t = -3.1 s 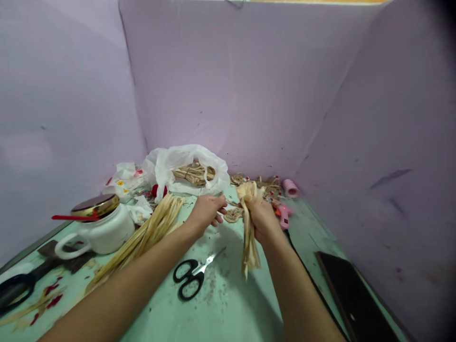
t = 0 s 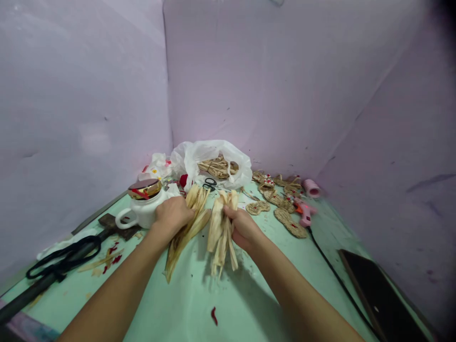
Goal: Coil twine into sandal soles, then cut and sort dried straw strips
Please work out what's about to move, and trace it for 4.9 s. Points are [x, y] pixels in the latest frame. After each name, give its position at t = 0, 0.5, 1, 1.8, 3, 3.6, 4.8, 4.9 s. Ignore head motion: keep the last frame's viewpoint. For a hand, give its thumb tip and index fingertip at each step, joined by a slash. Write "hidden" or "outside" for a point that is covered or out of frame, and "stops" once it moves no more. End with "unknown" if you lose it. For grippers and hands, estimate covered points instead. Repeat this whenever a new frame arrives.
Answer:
large bundle of yellow straw strips: [185, 224] [187, 235] [205, 232] [178, 216] [207, 237] [209, 237] [217, 244] [214, 243]
small bunch of pale husk strips: [222, 230] [216, 225] [219, 234] [241, 227] hidden hidden hidden hidden
left hand: [191, 211]/[183, 210] [211, 227]/[213, 228] [222, 209]/[220, 208] [197, 206]/[189, 208] [220, 223]/[222, 218] [220, 222]/[223, 216] [230, 221]/[233, 218] [228, 220]/[230, 219]
right hand: [220, 209]/[219, 205] [210, 205]/[208, 205] [209, 206]/[206, 205] [233, 206]/[229, 204] [217, 212]/[207, 211] [229, 199]/[213, 209] [221, 219]/[215, 223] [221, 223]/[216, 229]

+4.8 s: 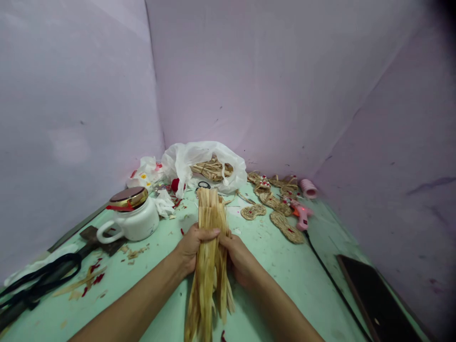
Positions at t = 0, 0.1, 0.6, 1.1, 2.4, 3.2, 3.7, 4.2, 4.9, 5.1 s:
large bundle of yellow straw strips: [209, 256] [205, 256] [210, 258] [233, 254] hidden [217, 257] [211, 259] [216, 256] [225, 253] [228, 253]
single wide husk strip: hidden hidden hidden hidden hidden [235, 272] [234, 274] [239, 288] hidden hidden
left hand: [221, 233]/[225, 229] [219, 232]/[222, 230] [226, 249]/[226, 242] [251, 286]/[240, 269] unknown
right hand: [212, 231]/[206, 234] [211, 236]/[207, 242] [214, 225]/[211, 228] [240, 201]/[245, 218] [250, 217]/[242, 222] [236, 236]/[242, 242] [235, 238]/[241, 245] [226, 244]/[227, 236] [237, 241]/[237, 231] [237, 239]/[236, 230]

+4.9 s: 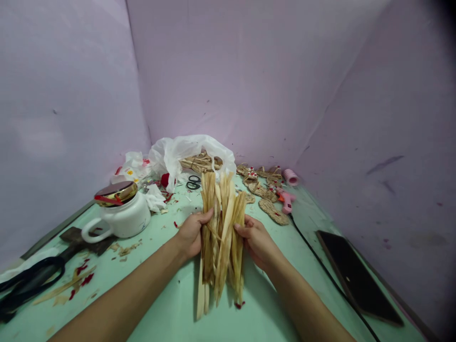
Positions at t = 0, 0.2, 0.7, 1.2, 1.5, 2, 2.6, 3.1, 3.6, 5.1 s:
small black-handled scissors: [195, 182] [195, 182] [195, 182] [195, 182] [195, 182] [195, 182] [195, 182] [195, 182] hidden [188, 213]
large bundle of yellow straw strips: [219, 237] [223, 237] [219, 246] [199, 234] [197, 235] [205, 251] [202, 250] [204, 246] [189, 236] [170, 229]
single wide husk strip: hidden hidden hidden [237, 253] [236, 252] [231, 264] [225, 265] [228, 264] [257, 241] [244, 249]
left hand: [216, 212]/[226, 213] [222, 215]/[227, 215] [239, 231]/[236, 223] [208, 208]/[204, 209] [206, 207]/[197, 219] [222, 225]/[217, 225] [221, 233]/[218, 229] [224, 231]/[222, 229] [210, 219]/[194, 218] [192, 218]/[193, 206]
right hand: [231, 225]/[230, 217] [230, 223]/[228, 216] [225, 231]/[225, 240] [244, 214]/[242, 219] [243, 216]/[248, 232] [228, 226]/[235, 235] [254, 221]/[260, 231] [236, 219]/[233, 227] [251, 210]/[251, 215] [231, 213]/[227, 223]

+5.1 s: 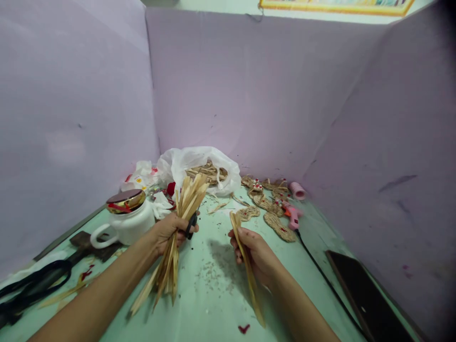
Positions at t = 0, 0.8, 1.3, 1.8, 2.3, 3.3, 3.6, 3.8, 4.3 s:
small black-handled scissors: [192, 224] [204, 245] [206, 245] [207, 246] [219, 256] [230, 263] [234, 263] [218, 254] [220, 251]
large bundle of yellow straw strips: [174, 239] [189, 248] [194, 245] [196, 244] [202, 261] [168, 242] stops
single wide husk strip: [247, 266] [258, 262] [263, 266] [263, 263] [245, 280] [247, 267] [250, 266] [256, 268] [266, 266]
left hand: [196, 230]/[197, 217] [207, 239]/[212, 250] [214, 243]/[214, 246] [214, 244]/[214, 245] [230, 253]/[225, 255] [228, 255]/[229, 253] [230, 269]/[242, 264] [225, 251]/[230, 256] [223, 270]/[223, 267]
right hand: [235, 226]/[230, 236] [238, 229]/[237, 241] [241, 228]/[237, 238] [248, 226]/[244, 238] [233, 230]/[234, 234] [240, 225]/[232, 236] [238, 227]/[232, 239] [244, 224]/[234, 232] [246, 230]/[250, 249]

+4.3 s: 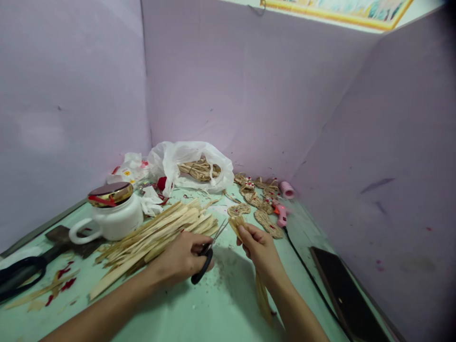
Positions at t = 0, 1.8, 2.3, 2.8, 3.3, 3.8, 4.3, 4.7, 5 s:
small black-handled scissors: [210, 247] [206, 254] [208, 255] [209, 252] [186, 196] [187, 188] [180, 191] stops
large bundle of yellow straw strips: [155, 238] [155, 238] [155, 238] [155, 238] [155, 238] [155, 238] [155, 238] [182, 236] [173, 232]
single wide husk strip: [255, 261] [230, 238] [231, 237] [230, 241] [221, 246] [219, 244] [217, 246] [219, 242] [251, 282]
left hand: [212, 265]/[212, 262] [200, 268]/[202, 264] [208, 272]/[206, 268] [212, 271]/[217, 257] [180, 199]/[184, 194] [182, 189]/[184, 189] [199, 235]/[180, 207] [188, 241]/[187, 233] [187, 214]/[189, 210]
right hand: [237, 226]/[240, 245] [229, 241]/[232, 257] [231, 242]/[239, 258] [232, 244]/[237, 258] [220, 251]/[217, 263] [221, 248]/[223, 263] [219, 250]/[220, 265] [219, 245]/[216, 258] [232, 228]/[228, 240]

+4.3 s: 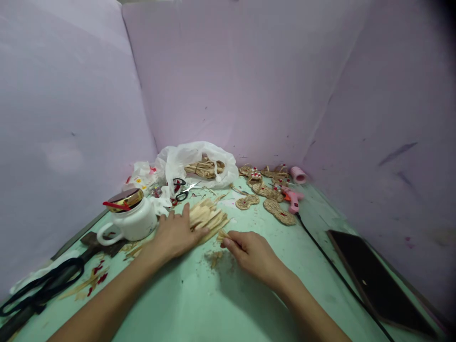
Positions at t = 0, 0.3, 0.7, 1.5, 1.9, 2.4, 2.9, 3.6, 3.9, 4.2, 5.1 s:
large bundle of yellow straw strips: [185, 228] [190, 231] [177, 227] [194, 262] [190, 270] [203, 268] [204, 268] [198, 261] [194, 259] stops
single wide husk strip: [224, 237] [226, 233] [260, 268] [226, 269] [242, 271] [241, 268] [230, 250] [242, 268] [240, 274] [242, 274] [237, 284]
left hand: [207, 229]/[188, 206] [199, 236]/[198, 229] [193, 210]/[195, 206] [218, 233]/[211, 239] [211, 240]/[211, 250] [211, 254]/[217, 255] [221, 254]/[225, 252] [219, 236]/[214, 241] [223, 240]/[220, 240] [222, 242]/[214, 252] [220, 238]/[210, 252]
right hand: [226, 241]/[229, 254] [225, 236]/[225, 248] [237, 218]/[235, 231] [220, 235]/[223, 233] [225, 234]/[225, 231] [217, 247]/[214, 252] [227, 256]/[225, 257] [228, 233]/[233, 241] [221, 235]/[230, 244] [216, 243]/[227, 249] [216, 242]/[218, 252]

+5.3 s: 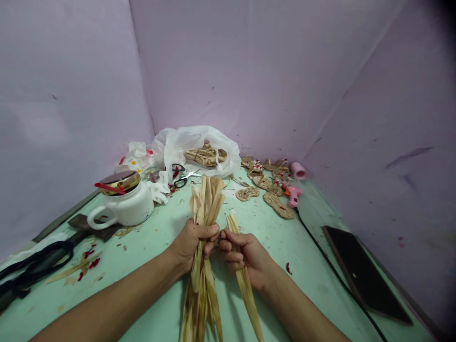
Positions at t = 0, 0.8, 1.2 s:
single wide husk strip: [242, 272] [248, 274] [252, 278]
left hand: [223, 226]/[213, 241] [227, 236]/[224, 240] [224, 240]/[220, 247]

